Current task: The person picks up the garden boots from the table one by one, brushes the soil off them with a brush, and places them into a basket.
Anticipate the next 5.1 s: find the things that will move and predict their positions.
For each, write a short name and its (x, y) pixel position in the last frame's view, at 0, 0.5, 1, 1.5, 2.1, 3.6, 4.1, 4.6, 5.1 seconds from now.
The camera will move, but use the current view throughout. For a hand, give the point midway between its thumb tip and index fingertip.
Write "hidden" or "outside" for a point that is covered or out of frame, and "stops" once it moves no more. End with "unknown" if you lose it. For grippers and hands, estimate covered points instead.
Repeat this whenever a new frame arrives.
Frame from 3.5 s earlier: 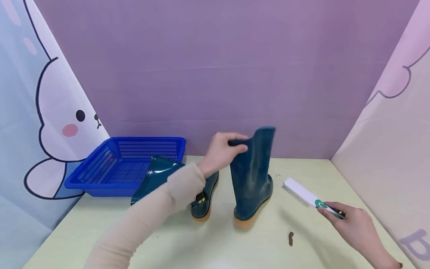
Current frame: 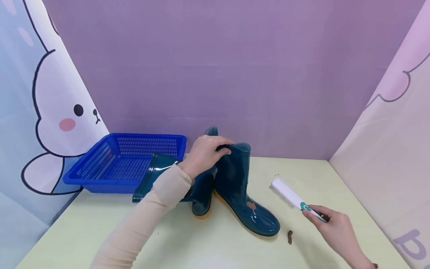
white brush with green handle: (298, 201) (277, 207) (271, 211) (275, 214) (278, 217) (280, 213) (271, 206) (273, 212) (273, 211)
left hand: (232, 148) (223, 149) (218, 151) (215, 152) (212, 153) stops
right hand: (303, 210) (282, 215) (276, 219) (281, 223) (285, 226) (287, 220) (276, 213) (278, 219) (279, 220)

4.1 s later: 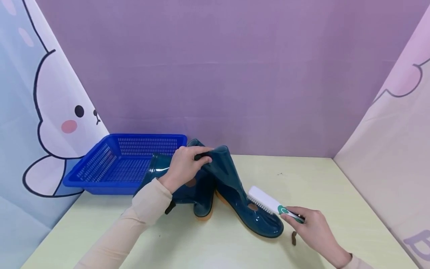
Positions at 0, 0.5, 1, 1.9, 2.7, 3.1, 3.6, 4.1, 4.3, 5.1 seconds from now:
white brush with green handle: (275, 206) (277, 211) (277, 211) (281, 215) (284, 216) (274, 209) (279, 217) (281, 217) (280, 210) (283, 222)
right hand: (281, 213) (283, 219) (284, 220) (288, 224) (291, 223) (280, 217) (287, 226) (288, 225) (285, 219) (289, 231)

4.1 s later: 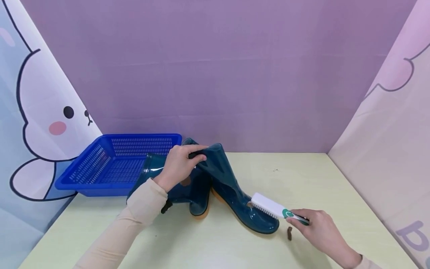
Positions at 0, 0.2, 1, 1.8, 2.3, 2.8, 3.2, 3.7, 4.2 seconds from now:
white brush with green handle: (280, 210) (278, 203) (281, 215) (277, 211) (284, 214) (285, 210) (282, 212) (289, 211) (285, 214)
right hand: (287, 217) (283, 211) (288, 223) (284, 218) (291, 222) (291, 218) (288, 220) (296, 218) (292, 221)

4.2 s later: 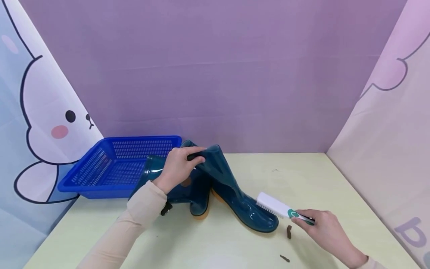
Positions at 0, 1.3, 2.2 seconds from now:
white brush with green handle: (285, 210) (296, 206) (294, 203)
left hand: (204, 154) (223, 145) (222, 145)
right hand: (292, 218) (303, 213) (299, 210)

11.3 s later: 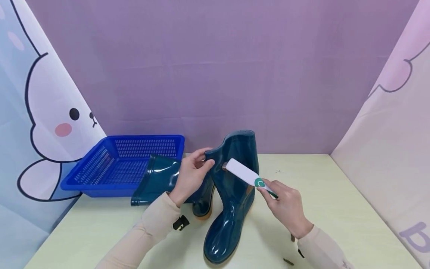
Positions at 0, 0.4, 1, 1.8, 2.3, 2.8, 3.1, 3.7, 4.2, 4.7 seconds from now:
white brush with green handle: (252, 178) (252, 178) (257, 179) (256, 176) (259, 178) (253, 172) (251, 177) (255, 177) (257, 177) (266, 177)
right hand: (258, 185) (259, 185) (265, 189) (262, 185) (265, 187) (259, 183) (258, 185) (261, 186) (264, 186) (273, 186)

